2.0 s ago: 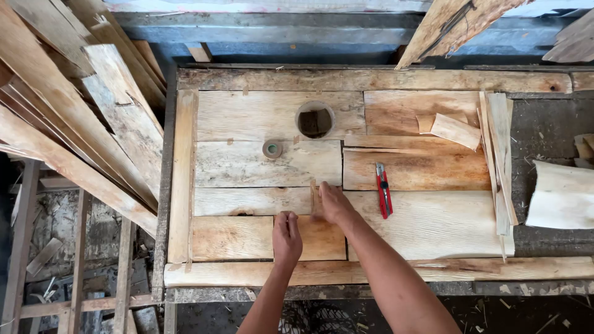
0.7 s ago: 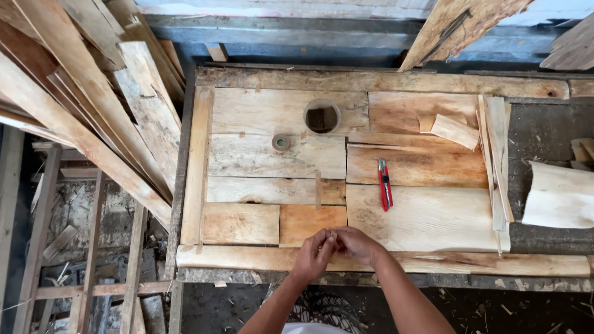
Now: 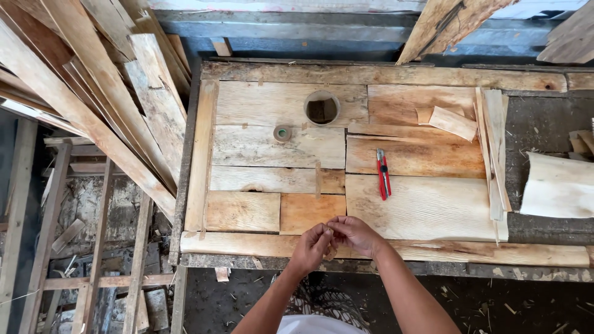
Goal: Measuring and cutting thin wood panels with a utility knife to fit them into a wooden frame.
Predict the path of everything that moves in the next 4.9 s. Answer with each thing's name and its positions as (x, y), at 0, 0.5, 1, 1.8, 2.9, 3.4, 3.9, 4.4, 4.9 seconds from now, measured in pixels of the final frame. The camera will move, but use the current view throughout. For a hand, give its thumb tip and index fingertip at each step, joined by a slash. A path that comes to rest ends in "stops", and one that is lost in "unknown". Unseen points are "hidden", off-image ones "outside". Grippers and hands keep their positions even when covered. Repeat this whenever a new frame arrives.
long strip of brown paper tape: (329, 236) (341, 222) (338, 216) (343, 157) (343, 100) (346, 102) (346, 100) (315, 116) (303, 132)
left hand: (329, 231)/(332, 240) (328, 242)/(329, 248) (311, 239)/(315, 238) (309, 171)/(310, 173) (326, 100)/(323, 98) (324, 105)/(323, 102) (324, 105)/(322, 100) (294, 127)/(290, 119) (281, 147)/(277, 140)
right hand: (332, 223)/(327, 227) (361, 200)/(357, 201) (369, 194)/(373, 190) (379, 144)/(386, 139) (351, 110)/(351, 121) (327, 105)/(339, 109) (327, 108)/(339, 110) (326, 108)/(338, 114) (324, 105)/(334, 113)

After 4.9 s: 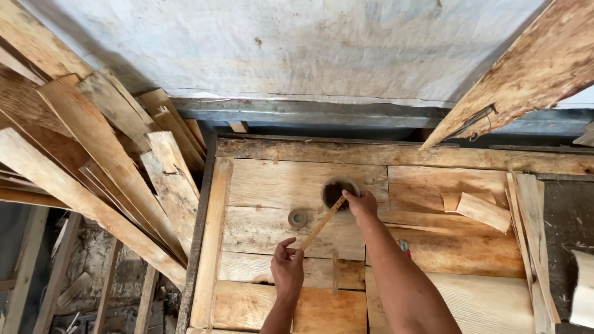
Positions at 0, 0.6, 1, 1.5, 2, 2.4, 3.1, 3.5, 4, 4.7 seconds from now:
long strip of brown paper tape: (322, 224) (318, 233) (318, 237) (326, 241) (337, 273) (324, 322) outside stops
left hand: (300, 249)/(296, 239) (295, 263)/(289, 256) (294, 270)/(288, 263) (301, 280)/(299, 273) (315, 314)/(315, 316) outside outside/(278, 330) (296, 312)/(298, 290) (292, 313)/(295, 291) (290, 319)/(299, 290)
right hand: (344, 189)/(354, 196) (352, 195)/(354, 197) (341, 205)/(345, 202) (349, 207)/(350, 206) (358, 234)/(359, 234) (339, 283)/(342, 282) (307, 309)/(311, 306) stops

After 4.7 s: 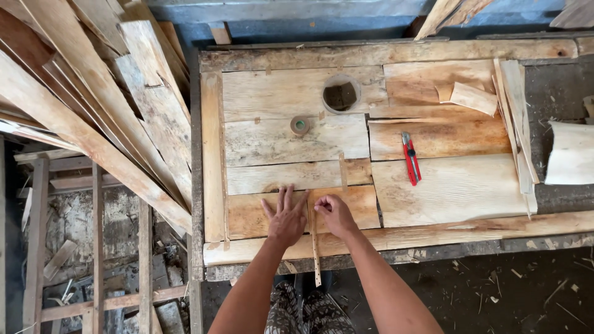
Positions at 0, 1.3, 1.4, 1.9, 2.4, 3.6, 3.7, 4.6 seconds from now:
long strip of brown paper tape: (315, 243) (314, 242) (314, 242) (314, 241) (314, 242) (312, 229) (312, 228) (305, 223)
right hand: (315, 205)/(318, 203) (315, 204)/(316, 204) (315, 204)/(316, 204) (313, 203)/(314, 194) (313, 204)/(315, 201) (307, 188)/(311, 186) (305, 187)/(309, 187) (305, 181)/(308, 182)

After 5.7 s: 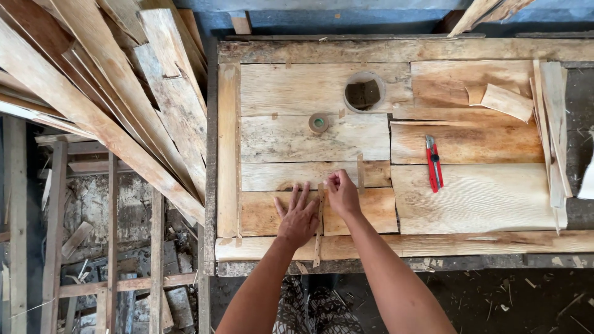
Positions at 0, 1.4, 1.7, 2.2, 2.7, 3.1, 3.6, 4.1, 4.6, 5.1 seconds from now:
left hand: (315, 216)/(318, 199) (319, 224)/(312, 196) (319, 225)/(311, 197) (314, 221)/(313, 196) (315, 223)/(310, 188) stops
right hand: (326, 181)/(331, 180) (325, 189)/(333, 190) (322, 188)/(332, 190) (319, 191)/(334, 190) (318, 194)/(333, 192) (318, 197)/(333, 193) (317, 199)/(332, 193) (321, 196)/(330, 194) stops

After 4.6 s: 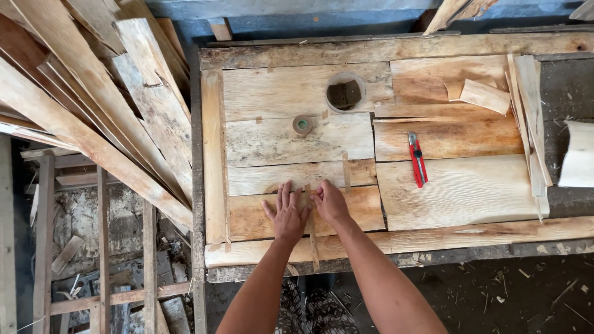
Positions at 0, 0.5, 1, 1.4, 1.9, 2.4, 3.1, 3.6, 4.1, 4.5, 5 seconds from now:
left hand: (309, 206)/(298, 189) (315, 213)/(299, 187) (315, 216)/(298, 187) (315, 217)/(299, 188) (314, 219)/(299, 188) (314, 221)/(299, 189) (312, 224)/(291, 184) (314, 228)/(293, 184) (312, 228)/(291, 183) (311, 229)/(291, 184) (312, 235)/(291, 184)
right hand: (311, 196)/(320, 192) (313, 195)/(320, 192) (313, 197)/(327, 201) (308, 202)/(327, 198) (304, 203)/(327, 198) (308, 209)/(327, 200) (307, 210)/(327, 197) (310, 215)/(328, 196) (307, 219)/(326, 195) (306, 221)/(325, 197) (308, 224)/(326, 195)

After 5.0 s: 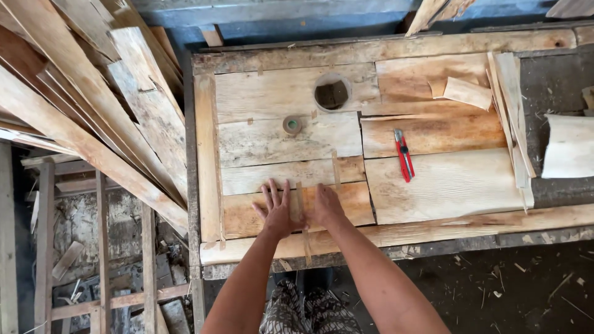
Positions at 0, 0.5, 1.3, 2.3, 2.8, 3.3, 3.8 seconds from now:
left hand: (308, 228)/(285, 180) (309, 238)/(291, 181) (311, 240)/(293, 181) (304, 201)/(282, 176) stops
right hand: (304, 218)/(320, 190) (299, 218)/(320, 188) (303, 218)/(320, 185) (305, 217)/(321, 182) (300, 195)/(318, 195) (299, 199)/(320, 193) (297, 192)/(321, 192)

